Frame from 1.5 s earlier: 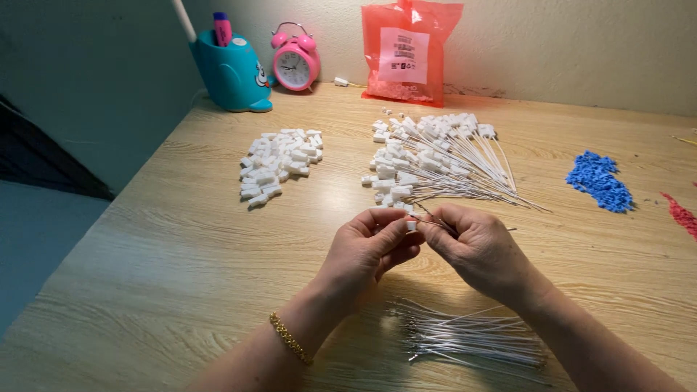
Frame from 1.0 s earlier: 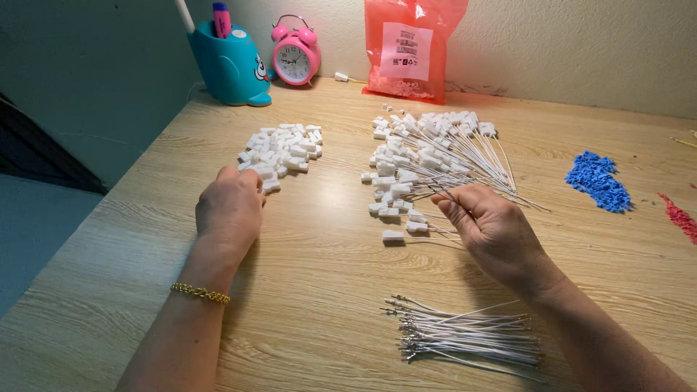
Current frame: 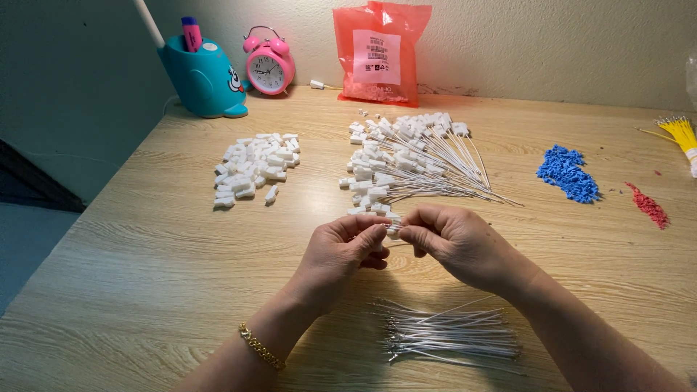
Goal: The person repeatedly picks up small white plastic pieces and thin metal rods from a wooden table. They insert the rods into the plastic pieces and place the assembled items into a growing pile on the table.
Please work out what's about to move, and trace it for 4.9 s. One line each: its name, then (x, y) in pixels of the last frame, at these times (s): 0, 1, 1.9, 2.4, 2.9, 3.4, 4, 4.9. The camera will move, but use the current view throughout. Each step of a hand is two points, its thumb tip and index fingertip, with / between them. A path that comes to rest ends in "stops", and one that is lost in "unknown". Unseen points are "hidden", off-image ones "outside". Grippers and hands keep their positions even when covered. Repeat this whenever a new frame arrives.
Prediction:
small bunch of thin metal rods: (401, 223) (414, 220) (409, 223) (408, 223) (407, 212) (397, 221) (417, 220) (421, 217)
white plastic piece: (386, 228) (375, 221) (383, 225) (385, 225) (370, 228) hidden hidden hidden
white plastic piece: (271, 194) (271, 194) (271, 194) (271, 194) (317, 206) (371, 219) (372, 224) (375, 230)
left hand: (385, 227)/(390, 221) (367, 218)/(370, 210) (377, 220)/(377, 220) (379, 219)/(378, 220) (282, 199)/(274, 187) (372, 224)/(380, 211) (384, 232)/(391, 220) (377, 236)/(379, 214)
right hand: (401, 229)/(398, 236) (405, 233)/(406, 231) (399, 230)/(401, 230) (392, 229)/(391, 226) (406, 216)/(395, 208) (403, 230)/(391, 230) (405, 230)/(399, 228) (414, 227)/(408, 228)

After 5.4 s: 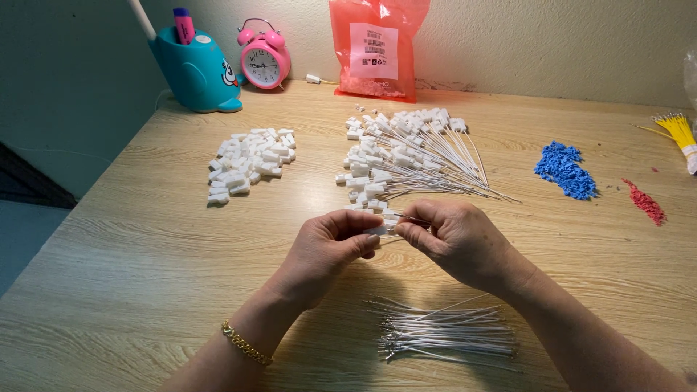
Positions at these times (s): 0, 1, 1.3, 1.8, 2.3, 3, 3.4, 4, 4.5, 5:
large bundle of thin metal rods: (445, 331) (445, 331) (445, 331) (445, 331) (445, 331) (445, 331) (445, 331) (445, 331) (445, 331) (424, 328)
small bunch of thin metal rods: (412, 219) (414, 208) (405, 204) (404, 214) (405, 225) (399, 230) (396, 233) (393, 235) (393, 233) hidden
pile of white plastic pieces: (251, 161) (251, 161) (250, 150) (258, 203) (260, 214) stops
white plastic piece: (377, 230) (359, 225) (359, 225) (359, 225) (359, 225) hidden hidden hidden hidden hidden
white plastic piece: hidden hidden hidden hidden (339, 212) (365, 235) (365, 236) (367, 237) (375, 235) (378, 216)
left hand: (379, 237)/(380, 221) (324, 189)/(317, 160) (294, 165)/(277, 135) (313, 218)/(315, 191) (339, 221)/(346, 212) (378, 246)/(372, 227) (377, 248)/(373, 229) (382, 247)/(377, 228) (389, 242)/(386, 224) (382, 229)/(382, 203)
right hand: (406, 228)/(401, 232) (408, 211)/(399, 215) (408, 208)/(397, 212) (405, 214)/(394, 207) (401, 230)/(396, 230) (407, 233)/(404, 239) (407, 235)/(405, 242) (399, 237)/(408, 242) (393, 236)/(396, 239) (417, 366)/(414, 300)

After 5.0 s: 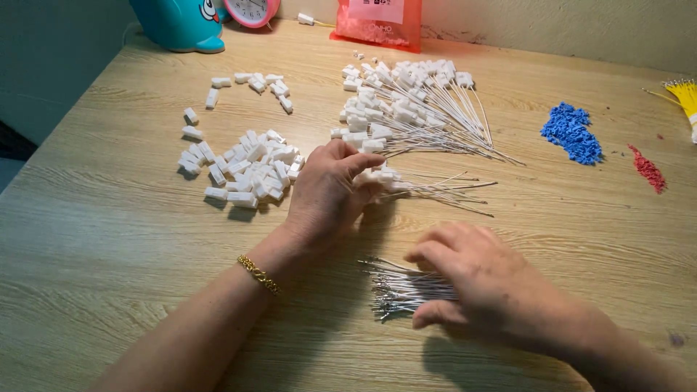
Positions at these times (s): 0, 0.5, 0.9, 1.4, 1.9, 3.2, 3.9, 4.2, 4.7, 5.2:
large bundle of thin metal rods: (419, 290) (408, 296) (416, 255) (403, 278) (426, 233) (435, 178) (486, 188) (502, 184) (473, 162) (446, 159)
white plastic piece: hidden hidden hidden hidden hidden (324, 162) (518, 236) (488, 228) (407, 168) (383, 164)
left hand: (379, 188)/(380, 159) (370, 205)/(380, 181) (367, 208)/(368, 183) (387, 174)/(388, 172) (357, 172)/(376, 167) (327, 172)/(331, 164) (429, 201)/(428, 190) (423, 192)/(427, 192) (401, 177)/(410, 147) (398, 179)/(402, 152)
right hand: (411, 326)/(410, 261) (411, 304)/(427, 296) (427, 269)/(436, 273) (401, 320)/(419, 293) (428, 253)/(428, 262) (411, 192)/(418, 202) (456, 205)/(462, 218) (468, 192)/(467, 210) (444, 179)/(448, 177) (424, 169)/(429, 181)

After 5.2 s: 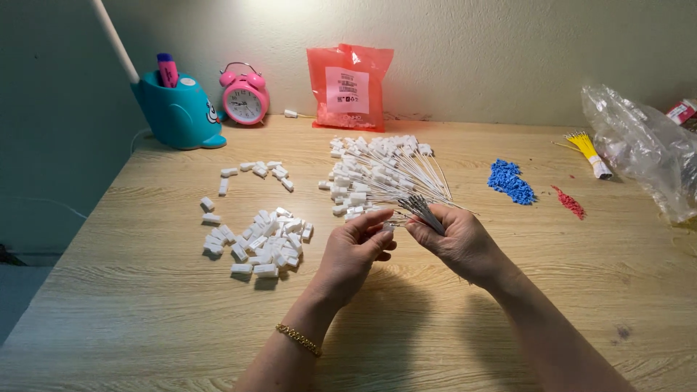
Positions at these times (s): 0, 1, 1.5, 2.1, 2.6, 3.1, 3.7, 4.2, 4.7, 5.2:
large bundle of thin metal rods: (426, 216) (426, 231) (419, 232) (408, 231) (425, 213) (416, 225) (418, 226) (458, 210) (425, 233) (425, 231)
white plastic piece: (387, 226) (387, 231) (394, 235) (388, 234) (394, 247) (394, 247) (394, 247) (414, 228) hidden hidden
left hand: (393, 234)/(392, 214) (379, 224)/(380, 232) (384, 224)/(382, 235) (391, 222)/(385, 231) (324, 235)/(316, 233) (311, 229)/(303, 231) (389, 241)/(387, 225) (385, 242)/(389, 239) (396, 242)/(398, 232) (382, 231)/(390, 224)
right hand: (411, 224)/(416, 233) (415, 242)/(417, 241) (409, 243)/(416, 244) (402, 238)/(401, 239) (421, 215)/(418, 219) (413, 230)/(417, 231) (410, 230)/(411, 233) (433, 210)/(437, 215) (412, 236)/(415, 244) (407, 237)/(409, 243)

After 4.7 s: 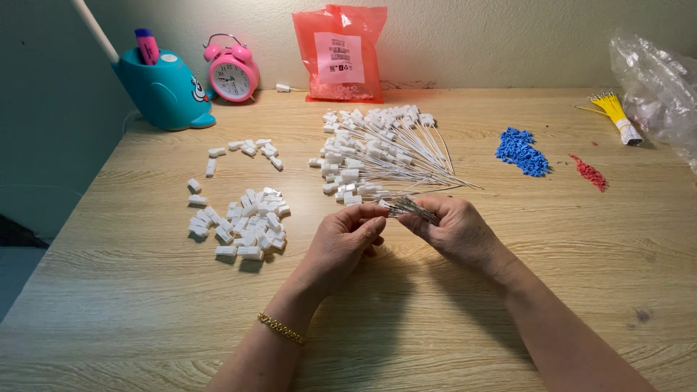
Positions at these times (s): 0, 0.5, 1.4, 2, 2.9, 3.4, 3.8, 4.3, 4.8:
large bundle of thin metal rods: (416, 210) (415, 209) (418, 211) (415, 213) (404, 216) (410, 197) (425, 189) (410, 209) (407, 216)
white plastic piece: (382, 206) (372, 213) (374, 213) (377, 213) (381, 219) (368, 218) (373, 217) (373, 217) hidden
white plastic piece: hidden hidden hidden hidden hidden hidden hidden (288, 204) (332, 210)
left hand: (384, 222)/(387, 211) (369, 210)/(379, 202) (370, 203)/(370, 205) (369, 204)/(371, 211) (377, 208)/(375, 212) (367, 210)/(355, 199) (286, 224)/(285, 211) (298, 211)/(295, 196) (388, 221)/(387, 212)
right hand: (401, 215)/(406, 223) (396, 216)/(398, 222) (406, 225)/(405, 227) (406, 220)/(408, 222) (394, 223)/(394, 221) (406, 203)/(400, 203) (420, 198)/(420, 195) (400, 213)/(400, 216) (389, 221)/(392, 225)

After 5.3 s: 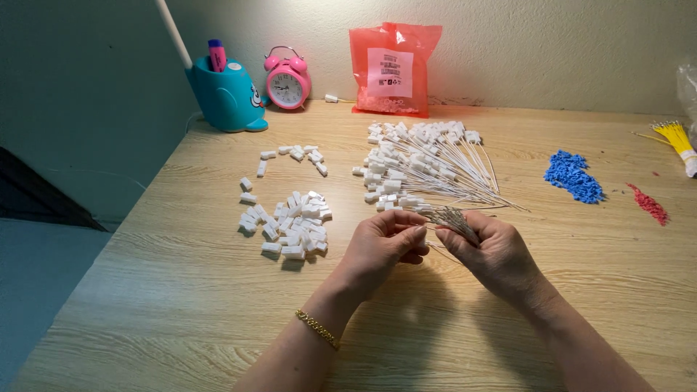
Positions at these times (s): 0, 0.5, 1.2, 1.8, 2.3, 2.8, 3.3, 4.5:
large bundle of thin metal rods: (460, 224) (455, 226) (450, 229) (449, 234) (447, 234) (476, 216) (460, 219) (453, 230)
white plastic piece: (420, 228) (423, 219) (432, 223) (429, 226) (421, 229) (380, 234) stops
white plastic piece: hidden hidden hidden hidden hidden hidden (306, 235) (420, 237)
left hand: (424, 229)/(424, 219) (407, 217)/(406, 212) (411, 219)/(409, 217) (411, 216)/(412, 220) (419, 219)/(418, 224) (339, 231)/(340, 203) (319, 243)/(318, 239) (423, 242)/(429, 220)
right hand: (445, 233)/(450, 240) (445, 237)/(449, 243) (440, 235)/(441, 232) (442, 238)/(437, 228) (436, 240)/(433, 228) (462, 210)/(452, 204) (447, 224)/(448, 232) (436, 234)/(446, 265)

